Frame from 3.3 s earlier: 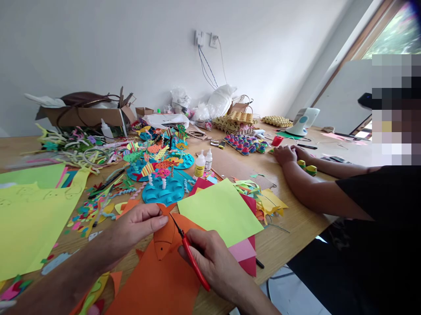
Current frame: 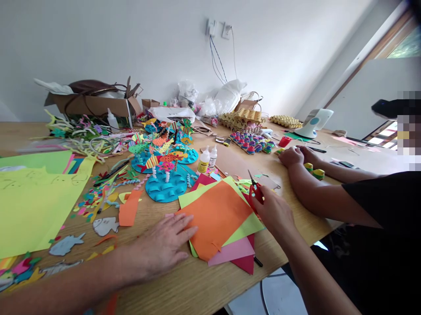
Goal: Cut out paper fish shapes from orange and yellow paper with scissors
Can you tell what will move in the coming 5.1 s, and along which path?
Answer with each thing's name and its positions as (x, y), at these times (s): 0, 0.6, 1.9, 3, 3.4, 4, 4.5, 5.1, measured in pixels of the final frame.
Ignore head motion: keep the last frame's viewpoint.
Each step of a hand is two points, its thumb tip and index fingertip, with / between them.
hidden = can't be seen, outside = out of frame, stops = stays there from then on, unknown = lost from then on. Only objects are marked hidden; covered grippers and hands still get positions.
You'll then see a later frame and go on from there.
red-handled scissors: (255, 189) (215, 204) (229, 231) (199, 206) (190, 205) (203, 198) (190, 200) (185, 240)
large orange paper sheet: (214, 218) (220, 217) (223, 218) stops
orange paper strip with fish drawing: (129, 208) (129, 208) (128, 211) (175, 198) (166, 196) (164, 199) (163, 225) (157, 213)
left hand: (180, 253)/(196, 230) (198, 258)/(206, 231) (120, 206)/(137, 201) (175, 198)/(174, 198) (173, 203)/(172, 209) (170, 204)/(166, 213) (169, 224)/(168, 227) (172, 199)/(165, 207)
right hand: (253, 196)/(254, 197) (215, 206)/(218, 210) (230, 235)/(229, 236) (178, 216)/(193, 213) (168, 215)/(183, 211) (187, 202)/(194, 202) (182, 212)/(187, 208) (174, 238)/(184, 257)

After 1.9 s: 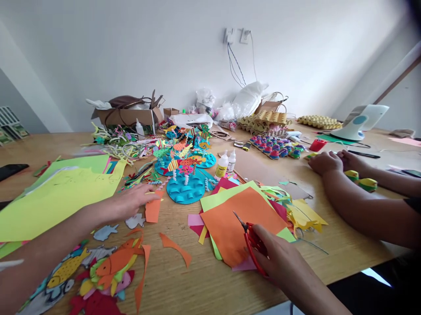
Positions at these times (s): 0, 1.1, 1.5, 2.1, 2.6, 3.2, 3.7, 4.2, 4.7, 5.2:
red-handled scissors: (250, 239) (219, 209) (210, 207) (223, 201) (210, 202) (205, 240) (208, 241) (210, 246) (211, 248) (216, 242)
orange paper strip with fish drawing: (153, 208) (196, 198) (187, 197) (186, 199) (185, 223) (181, 210) (184, 213) (184, 224) (183, 226) (193, 214)
left hand: (146, 203)/(160, 200) (195, 199)/(194, 199) (194, 203)/(193, 209) (191, 204)/(187, 212) (190, 224)/(189, 226) (194, 199)/(187, 206) (197, 206)/(193, 205) (200, 216)/(200, 217) (199, 216)/(200, 218) (195, 201)/(198, 203)
right hand: (251, 243)/(250, 245) (199, 216)/(213, 215) (190, 214)/(203, 212) (207, 204)/(214, 204) (201, 213)/(207, 210) (195, 237)/(204, 256) (196, 239)/(207, 262) (201, 244)/(214, 264) (202, 245)/(217, 265) (206, 240)/(214, 260)

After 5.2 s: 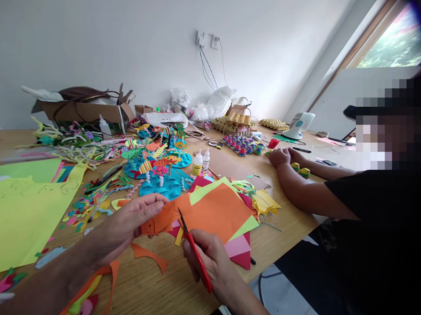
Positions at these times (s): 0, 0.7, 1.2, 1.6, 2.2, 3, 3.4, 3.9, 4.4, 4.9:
red-handled scissors: (191, 242) (177, 240) (178, 246) (180, 248) (182, 249) stops
orange paper strip with fish drawing: (164, 217) (154, 204) (155, 204) (157, 205) (158, 207) (159, 209) (158, 214) (162, 224) (159, 232) (159, 233)
left hand: (167, 204)/(171, 205) (166, 203)/(159, 224) (166, 206)/(169, 216) (169, 209)/(172, 218) (169, 211)/(171, 222) (169, 215)/(172, 228) (165, 207)/(162, 205) (171, 222)/(171, 219) (175, 215)/(167, 226) (173, 213)/(170, 224)
right hand: (180, 242)/(189, 260) (168, 232)/(168, 255) (169, 239)/(171, 264) (167, 244)/(176, 265) (171, 245)/(177, 267) (171, 250)/(180, 269) (174, 248)/(186, 266) (178, 245)/(181, 268) (173, 245)/(176, 268) (175, 245)/(177, 270)

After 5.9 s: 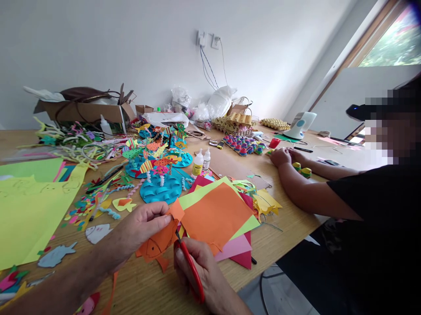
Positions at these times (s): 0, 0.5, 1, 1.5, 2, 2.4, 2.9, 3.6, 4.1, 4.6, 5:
red-handled scissors: (184, 253) (184, 254) (183, 253) (183, 254) (191, 248) (186, 226) (200, 208) (186, 228) (180, 246) stops
orange paper strip with fish drawing: (160, 235) (161, 237) (160, 238) (160, 244) (157, 246) (152, 261) (165, 207) (155, 200) stops
left hand: (176, 217)/(170, 224) (181, 220)/(175, 227) (177, 219)/(171, 229) (176, 226)/(169, 236) (176, 232)/(163, 237) (170, 252)/(161, 243) (177, 220)/(170, 230) (167, 212)/(163, 222) (168, 211)/(170, 217) (170, 213)/(171, 220) (169, 214)/(171, 222)
right hand: (175, 246)/(179, 272) (173, 248)/(178, 274) (172, 248)/(179, 273) (172, 253)/(181, 273) (183, 245)/(187, 270) (166, 251)/(174, 238) (180, 215)/(188, 211) (174, 229)/(178, 239) (172, 246)/(182, 266) (172, 247)/(184, 264) (173, 250)/(184, 266)

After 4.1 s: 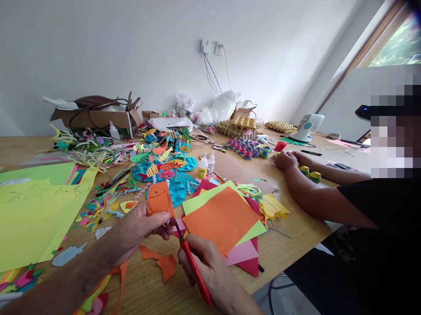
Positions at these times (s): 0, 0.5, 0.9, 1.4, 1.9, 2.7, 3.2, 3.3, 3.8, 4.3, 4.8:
orange paper strip with fish drawing: (160, 203) (162, 204) (162, 205) (163, 206) (165, 208) (164, 209) (167, 209) (168, 209) (168, 210) (169, 212) (169, 213)
left hand: (175, 214)/(176, 221) (176, 216)/(177, 223) (175, 217)/(177, 225) (176, 224)/(177, 227) (171, 221)/(170, 228) (170, 222)/(156, 230) (169, 219)/(157, 229) (170, 219)/(158, 230) (170, 222)/(158, 231) (172, 224)/(160, 232) (172, 224)/(160, 235)

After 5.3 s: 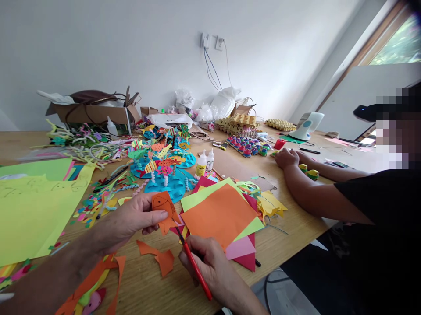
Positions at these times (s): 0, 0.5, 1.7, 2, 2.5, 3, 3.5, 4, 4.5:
orange paper strip with fish drawing: (166, 211) (170, 212) (173, 216) (172, 215) (174, 213) (174, 213) (174, 221) (177, 225) (177, 226)
left hand: (173, 213)/(168, 215) (179, 213)/(174, 218) (182, 216)/(174, 221) (182, 215)/(173, 224) (180, 214)/(177, 219) (179, 212)/(174, 217) (177, 209)/(173, 212) (182, 216)/(176, 220) (183, 216)/(177, 222)
right hand: (179, 253)/(191, 269) (182, 244)/(181, 264) (184, 240)/(175, 257) (183, 243)/(177, 262) (186, 242)/(183, 263) (184, 240)/(184, 264) (178, 246)/(183, 269) (183, 244)/(184, 268) (184, 244)/(185, 269)

